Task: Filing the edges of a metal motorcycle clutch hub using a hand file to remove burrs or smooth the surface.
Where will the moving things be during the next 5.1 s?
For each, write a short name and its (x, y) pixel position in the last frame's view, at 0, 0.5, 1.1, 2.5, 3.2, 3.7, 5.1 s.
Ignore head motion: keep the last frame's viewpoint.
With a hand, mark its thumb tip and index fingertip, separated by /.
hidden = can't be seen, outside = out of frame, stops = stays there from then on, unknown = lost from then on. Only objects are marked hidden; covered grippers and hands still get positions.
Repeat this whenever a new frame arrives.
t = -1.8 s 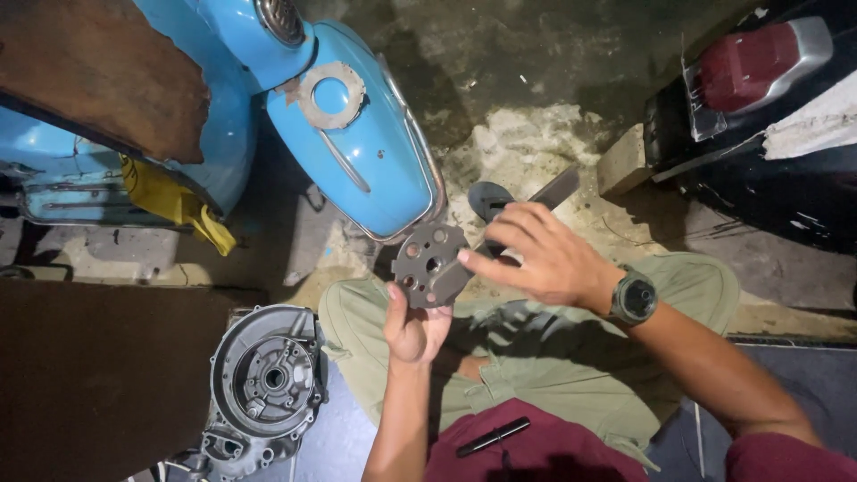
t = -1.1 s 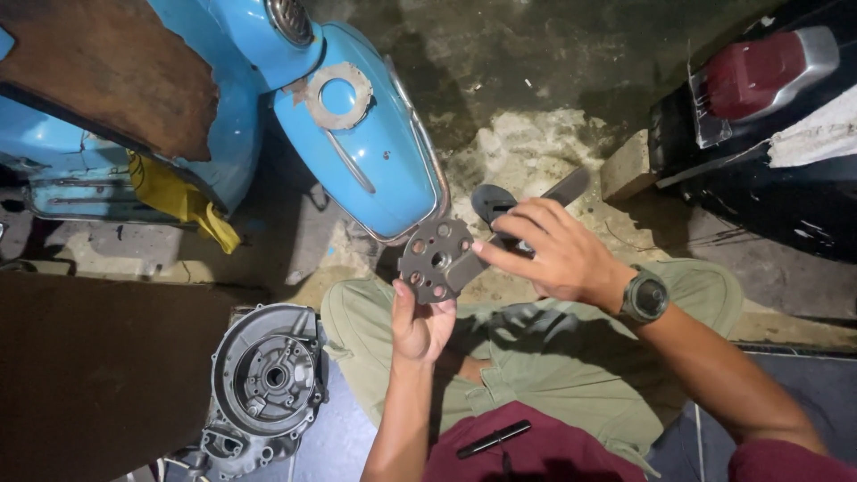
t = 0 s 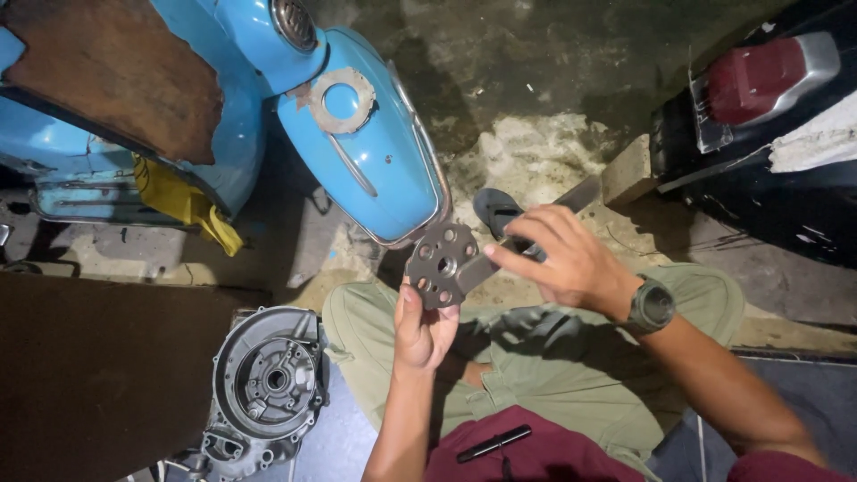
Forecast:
round metal clutch hub with holes: (442, 265) (449, 264) (447, 270) (506, 297) (495, 308) (451, 313) (459, 205)
flat dark hand file: (528, 234) (507, 259) (517, 254) (558, 301) (551, 322) (500, 337) (543, 205)
left hand: (402, 286)/(420, 256) (407, 285)/(430, 246) (408, 292)/(429, 252) (473, 317)/(483, 280) (462, 343)/(469, 301) (419, 343)/(434, 295) (427, 240)/(436, 205)
right hand: (530, 260)/(486, 246) (518, 292)/(472, 272) (523, 271)/(481, 264) (554, 317)/(529, 308) (552, 343)/(526, 325) (491, 352)/(474, 333) (535, 220)/(527, 189)

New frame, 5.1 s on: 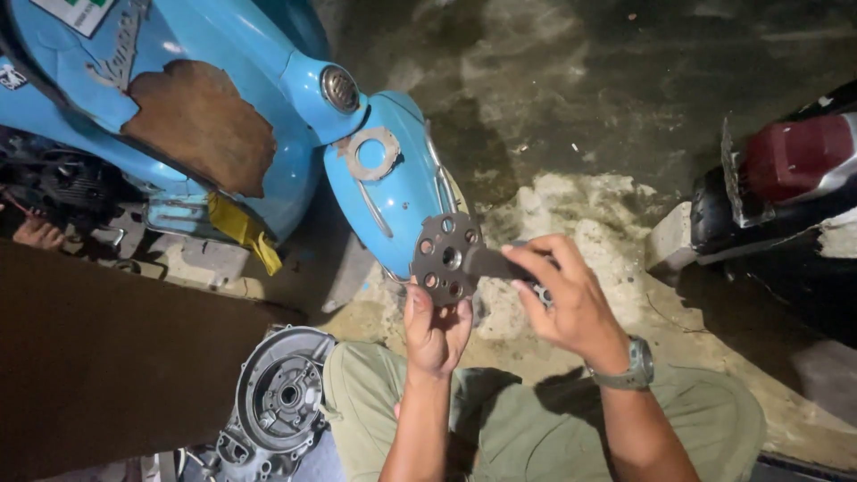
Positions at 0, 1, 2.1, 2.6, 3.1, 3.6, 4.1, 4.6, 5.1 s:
round metal clutch hub with holes: (447, 257) (445, 276) (433, 288) stops
flat dark hand file: (521, 269) (498, 293) (499, 295) (481, 318) (492, 303) (491, 308) (483, 320) (492, 306) (482, 326)
left hand: (409, 288)/(426, 255) (410, 312)/(427, 258) (402, 327)/(416, 267) (406, 328)/(415, 269) (408, 329)/(417, 269) (409, 330)/(415, 272) stops
right hand: (513, 283)/(504, 251) (502, 304)/(485, 282) (495, 308)/(483, 277) (482, 332)/(467, 303) (492, 314)/(478, 284) (492, 322)/(478, 292) (483, 336)/(466, 307) (492, 323)/(477, 291) (478, 343)/(461, 312)

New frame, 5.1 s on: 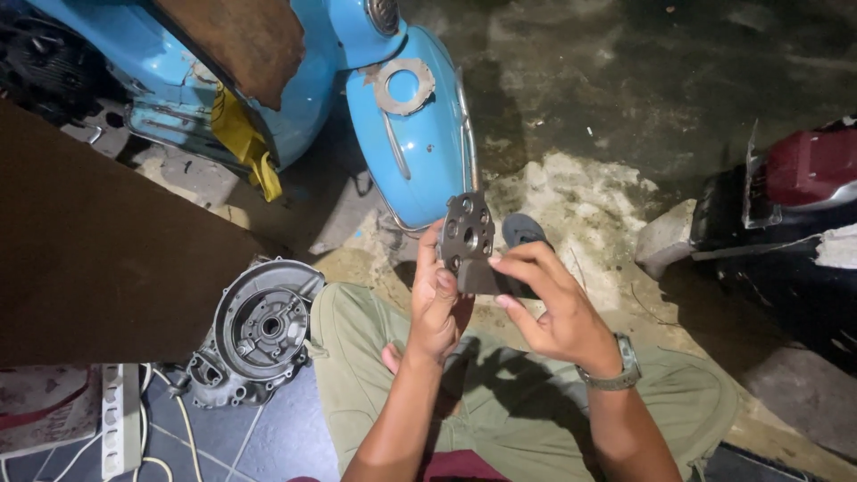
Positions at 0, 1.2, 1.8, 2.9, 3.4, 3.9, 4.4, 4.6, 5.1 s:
round metal clutch hub with holes: (467, 237) (469, 239) (474, 241) (489, 245) (491, 245) (501, 246) (509, 275) (513, 247) (514, 273)
flat dark hand file: (506, 281) (518, 271) (512, 282) (526, 277) (528, 278) (528, 281) (552, 257) (528, 272) (555, 253)
left hand: (435, 271)/(444, 219) (443, 275)/(447, 226) (447, 274)/(450, 223) (461, 285)/(468, 230) (458, 286)/(468, 234) (468, 283)/(480, 228) (482, 287)/(498, 238) (476, 281)/(493, 238) (482, 290)/(500, 247)
right hand: (498, 298)/(488, 263) (513, 287)/(507, 251) (509, 298)/(496, 265) (517, 292)/(511, 257) (523, 289)/(516, 257) (523, 292)/(517, 260) (538, 267)/(543, 230) (523, 286)/(522, 250) (543, 261)/(550, 226)

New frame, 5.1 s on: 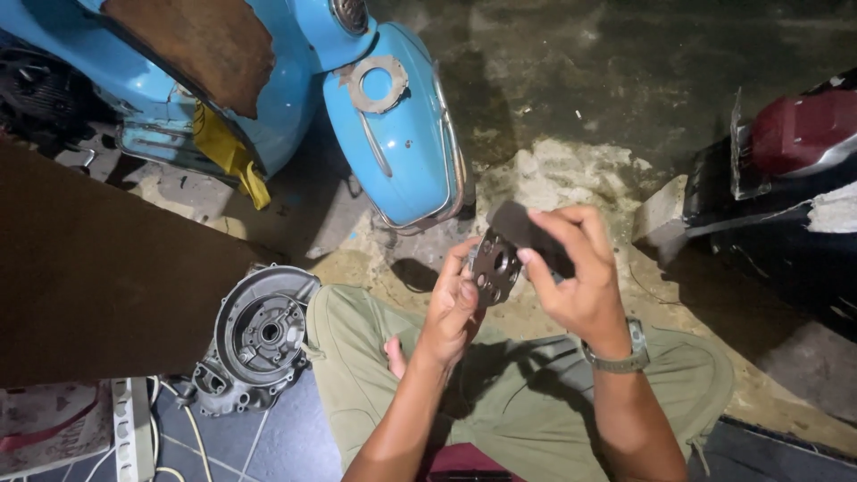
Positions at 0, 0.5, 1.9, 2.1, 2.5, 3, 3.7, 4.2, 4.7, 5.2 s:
round metal clutch hub with holes: (497, 264) (497, 272) (492, 267) (486, 281) (483, 277) (456, 255) (457, 253) (451, 249) (450, 251) (463, 260)
flat dark hand file: (536, 241) (525, 247) (536, 234) (501, 256) (508, 258) (528, 244) (524, 239) (524, 240) (525, 245) (521, 246)
left hand: (465, 283)/(483, 239) (471, 285)/(483, 248) (457, 279)/(479, 247) (459, 278)/(477, 241) (458, 277)/(477, 243) (469, 275)/(445, 242) (483, 267)/(431, 229) (480, 265)/(424, 229) (481, 267)/(421, 228) (500, 279)/(443, 237)
right hand: (525, 250)/(528, 214) (518, 257)/(518, 221) (523, 245)/(524, 209) (497, 271)/(491, 236) (502, 267)/(497, 232) (517, 252)/(524, 204) (516, 247)/(523, 201) (514, 249)/(510, 217) (507, 253)/(502, 225) (501, 256)/(493, 230)

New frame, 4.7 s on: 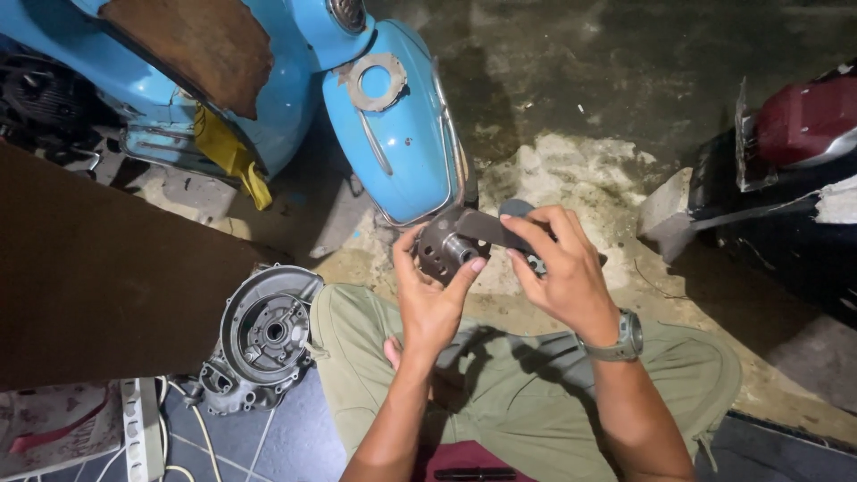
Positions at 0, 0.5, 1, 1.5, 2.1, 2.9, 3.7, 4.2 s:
round metal clutch hub with holes: (451, 248) (465, 257) (468, 260) (469, 262) (467, 262) (475, 266) stops
left hand: (484, 264)/(423, 225) (502, 276)/(444, 234) (508, 280)/(454, 230) (506, 281)/(449, 237) (495, 278)/(448, 235) (509, 288)/(469, 237) (505, 283)/(470, 236) (502, 285)/(467, 240)
right hand: (509, 249)/(503, 221) (503, 253)/(495, 226) (520, 248)/(505, 225) (518, 247)/(503, 226) (523, 245)/(507, 220) (519, 251)/(502, 228) (510, 255)/(490, 239) (528, 247)/(505, 233)

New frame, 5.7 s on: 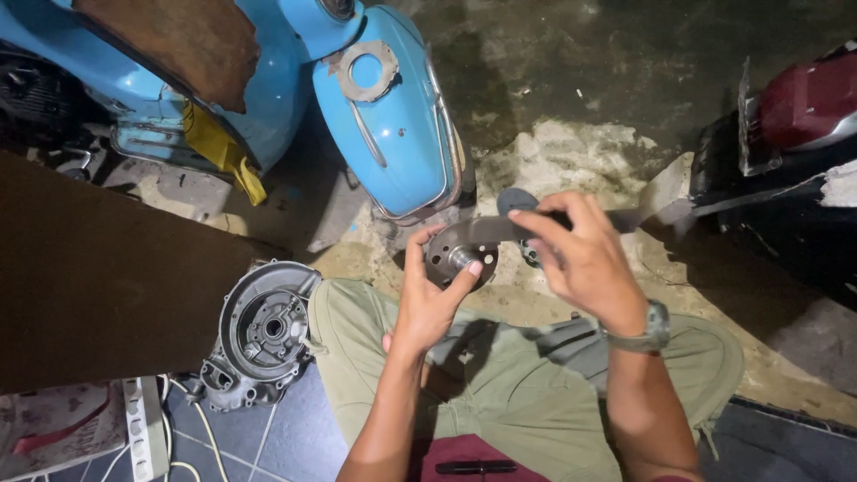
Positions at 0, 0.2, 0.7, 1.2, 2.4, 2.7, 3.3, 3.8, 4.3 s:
left hand: (483, 262)/(447, 225) (486, 266)/(448, 228) (495, 274)/(452, 225) (498, 281)/(458, 232) (496, 283)/(459, 233) (493, 283)/(459, 234) (497, 288)/(466, 236) stops
right hand: (534, 235)/(514, 220) (521, 240)/(499, 225) (527, 239)/(509, 216) (517, 241)/(496, 225) (529, 242)/(509, 222) (523, 242)/(506, 223) (517, 247)/(494, 236) (526, 243)/(508, 225) (523, 250)/(495, 237)

